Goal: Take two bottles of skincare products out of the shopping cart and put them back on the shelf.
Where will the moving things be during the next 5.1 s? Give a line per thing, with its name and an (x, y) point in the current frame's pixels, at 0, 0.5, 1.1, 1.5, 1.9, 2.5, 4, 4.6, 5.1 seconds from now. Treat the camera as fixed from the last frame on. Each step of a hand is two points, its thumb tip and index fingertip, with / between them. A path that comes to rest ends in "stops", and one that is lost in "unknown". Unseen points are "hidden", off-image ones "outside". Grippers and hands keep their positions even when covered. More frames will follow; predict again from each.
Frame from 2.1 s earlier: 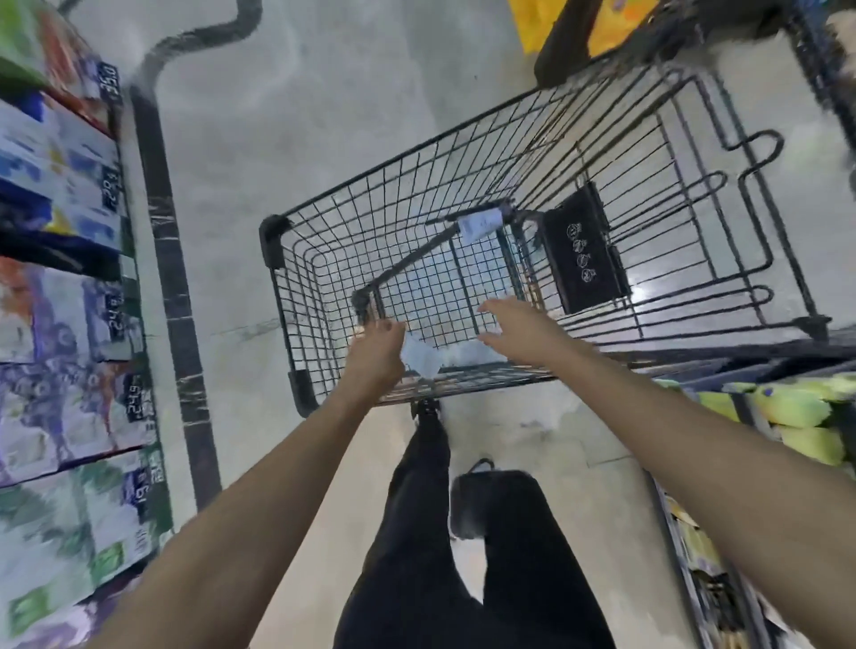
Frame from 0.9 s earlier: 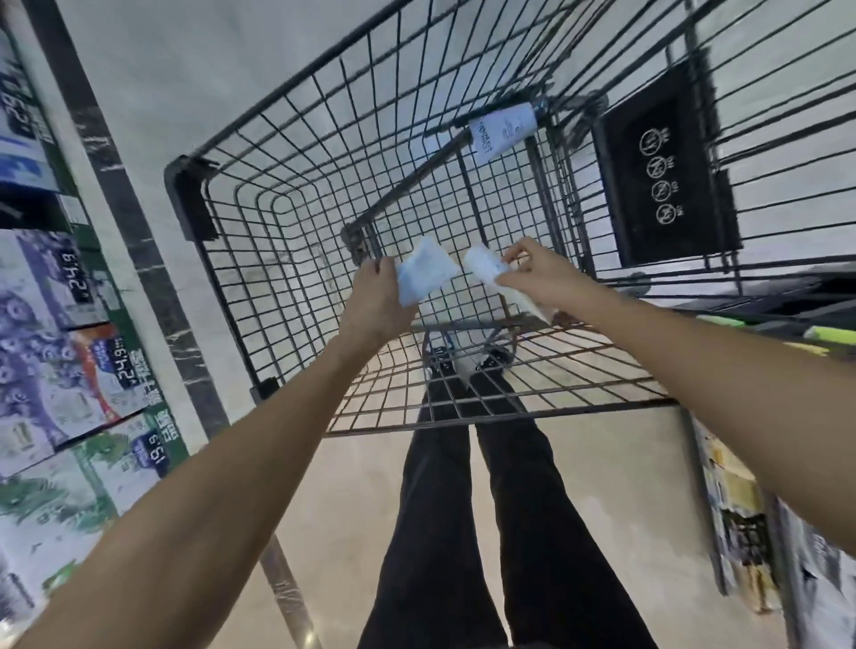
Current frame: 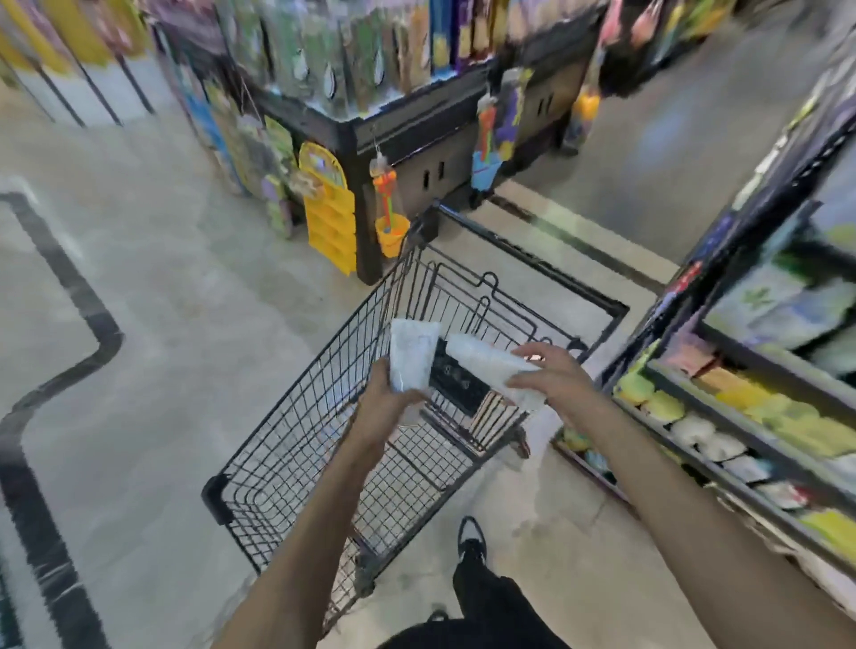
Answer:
white skincare tube: (412, 356) (612, 392) outside outside outside outside outside outside outside
glossy white skincare tube: (495, 369) (775, 469) outside outside outside outside outside outside outside
left hand: (428, 396)/(402, 362) (607, 443)/(599, 393) outside outside outside outside outside outside outside
right hand: (509, 388)/(509, 362) (770, 456)/(778, 445) outside outside outside outside outside outside outside

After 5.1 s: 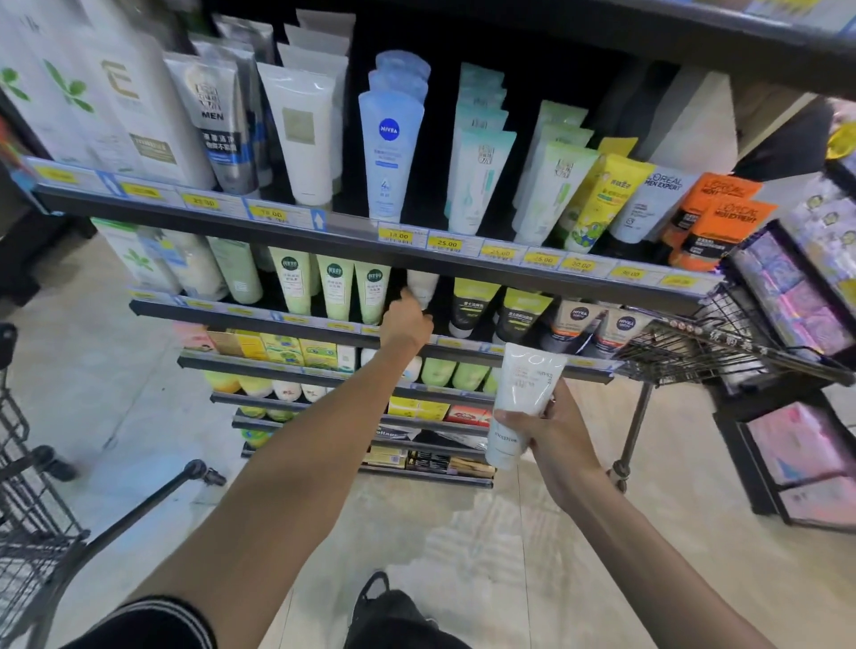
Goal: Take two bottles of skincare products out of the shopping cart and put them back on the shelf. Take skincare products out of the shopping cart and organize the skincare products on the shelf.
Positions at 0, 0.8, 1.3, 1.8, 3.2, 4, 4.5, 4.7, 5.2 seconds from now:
glossy white skincare tube: (522, 403) (437, 319) (418, 297) stops
left hand: (427, 318)/(408, 300) (358, 337)/(353, 319) (354, 346)/(353, 320) (357, 345)/(353, 319) outside outside outside outside outside
right hand: (495, 417)/(518, 375) (417, 325)/(450, 299) (399, 304)/(427, 290) (405, 312)/(433, 293) outside outside outside outside outside

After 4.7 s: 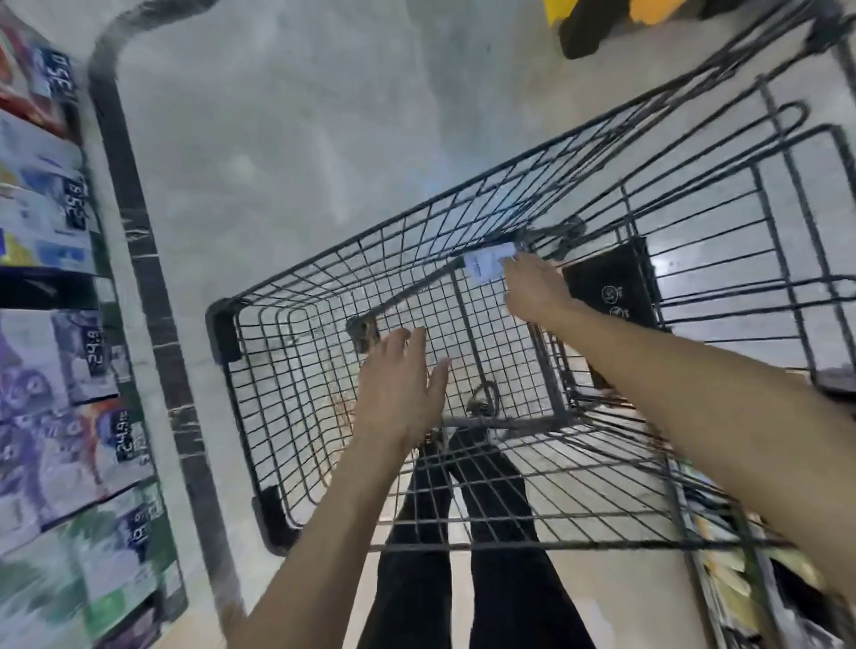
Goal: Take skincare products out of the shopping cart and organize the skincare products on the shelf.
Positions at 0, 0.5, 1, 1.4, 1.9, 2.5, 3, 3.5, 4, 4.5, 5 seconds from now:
pale blue L'Oreal Men Expert tube: (492, 262) (488, 266) (521, 268) (828, 454) hidden hidden hidden hidden hidden hidden hidden
left hand: (447, 355)/(419, 325) (433, 410)/(414, 389) (460, 390)/(430, 345) (620, 557)/(583, 417) unknown
right hand: (516, 296)/(510, 266) (516, 275)/(510, 250) (511, 309)/(544, 271) (759, 513)/(842, 464) unknown

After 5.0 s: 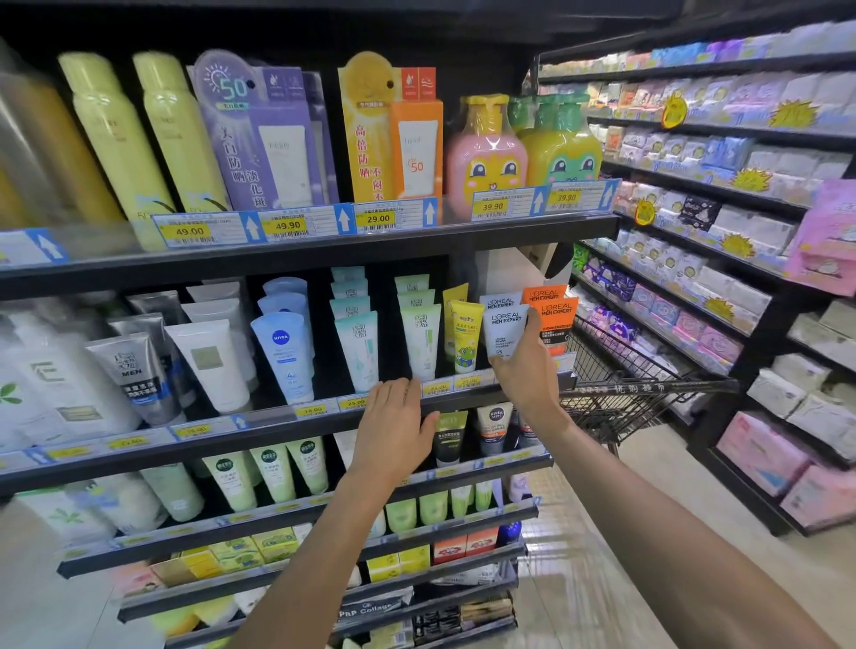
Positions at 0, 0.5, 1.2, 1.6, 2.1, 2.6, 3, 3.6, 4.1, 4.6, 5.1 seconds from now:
left hand: (434, 410)/(414, 380) (409, 354)/(408, 325) (398, 309)/(417, 301) (401, 317)/(403, 296) (355, 327)/(370, 318) (331, 316)/(353, 294) (275, 334)/(285, 312) (265, 324)/(280, 321) (194, 347)/(206, 327) (193, 343)/(211, 331) (95, 350)/(143, 338)
right hand: (496, 359)/(527, 306) (489, 317)/(496, 297) (465, 309)/(462, 304) (486, 310)/(484, 299) (515, 313)/(509, 311) (553, 317)/(539, 300) (550, 312)/(544, 308) (544, 303)/(531, 291) (465, 296)/(455, 293) (414, 357)/(405, 353) (408, 406)/(399, 402)

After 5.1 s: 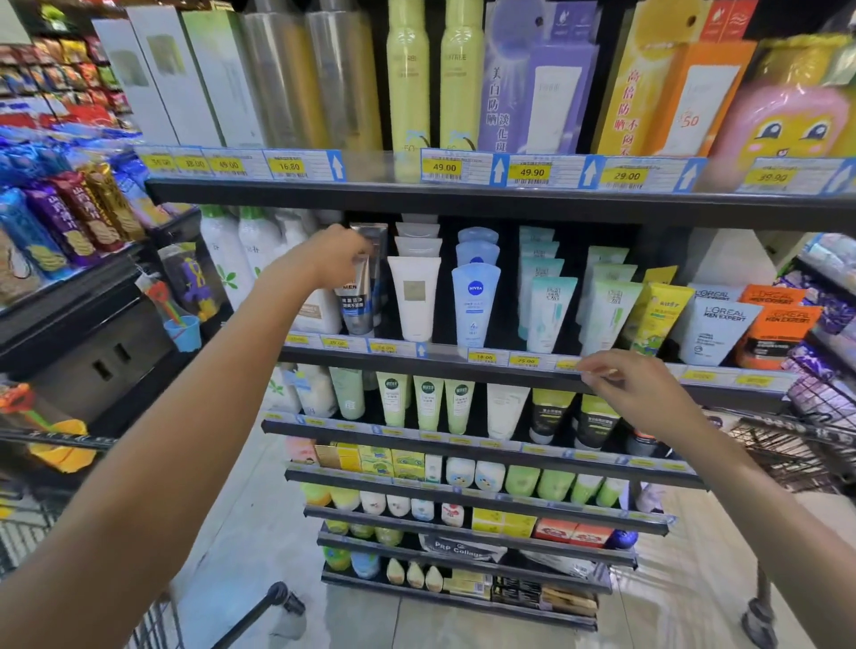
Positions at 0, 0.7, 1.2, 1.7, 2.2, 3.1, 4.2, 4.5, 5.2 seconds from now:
left hand: (336, 263)/(364, 261) (340, 275)/(360, 252) (402, 411)/(402, 396) (379, 411)/(374, 383) (376, 392)/(378, 379) (398, 395)/(382, 372) (380, 409)/(372, 374) (343, 396)/(330, 372) (367, 400)/(326, 378)
right hand: (586, 379)/(577, 373) (549, 424)/(538, 413) (521, 424)/(520, 392) (513, 419)/(518, 390) (513, 394)/(520, 401) (490, 396)/(505, 392) (470, 388)/(478, 397) (462, 392)/(483, 400) (477, 462)/(484, 435)

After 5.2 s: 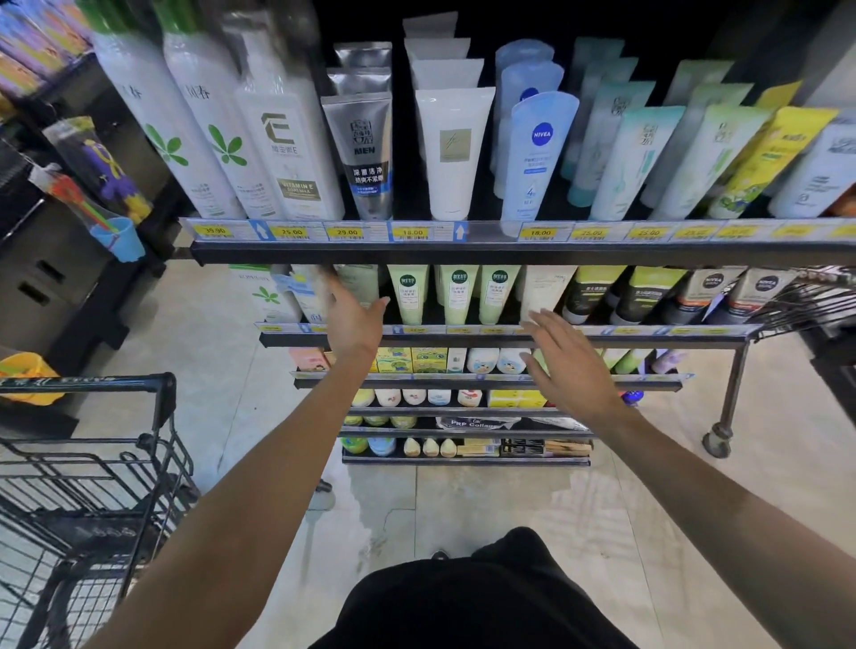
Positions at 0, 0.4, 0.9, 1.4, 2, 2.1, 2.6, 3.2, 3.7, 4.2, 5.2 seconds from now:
left hand: (386, 298)/(331, 277) (381, 301)/(339, 289) (384, 314)/(349, 311) (593, 349)/(567, 334) (613, 311)/(569, 297) (605, 312)/(567, 301) (596, 308)/(571, 308) (599, 316)/(574, 317) (641, 340)/(608, 325) (719, 318)/(675, 298) (714, 316)/(685, 312)
right hand: (526, 353)/(529, 322) (539, 374)/(544, 348) (601, 353)/(610, 335) (651, 317)/(676, 305) (643, 311)/(666, 295) (642, 311)/(662, 295) (637, 310)/(653, 302) (638, 312)/(652, 304) (727, 318)/(730, 315) (753, 302)/(781, 287) (746, 314)/(754, 291)

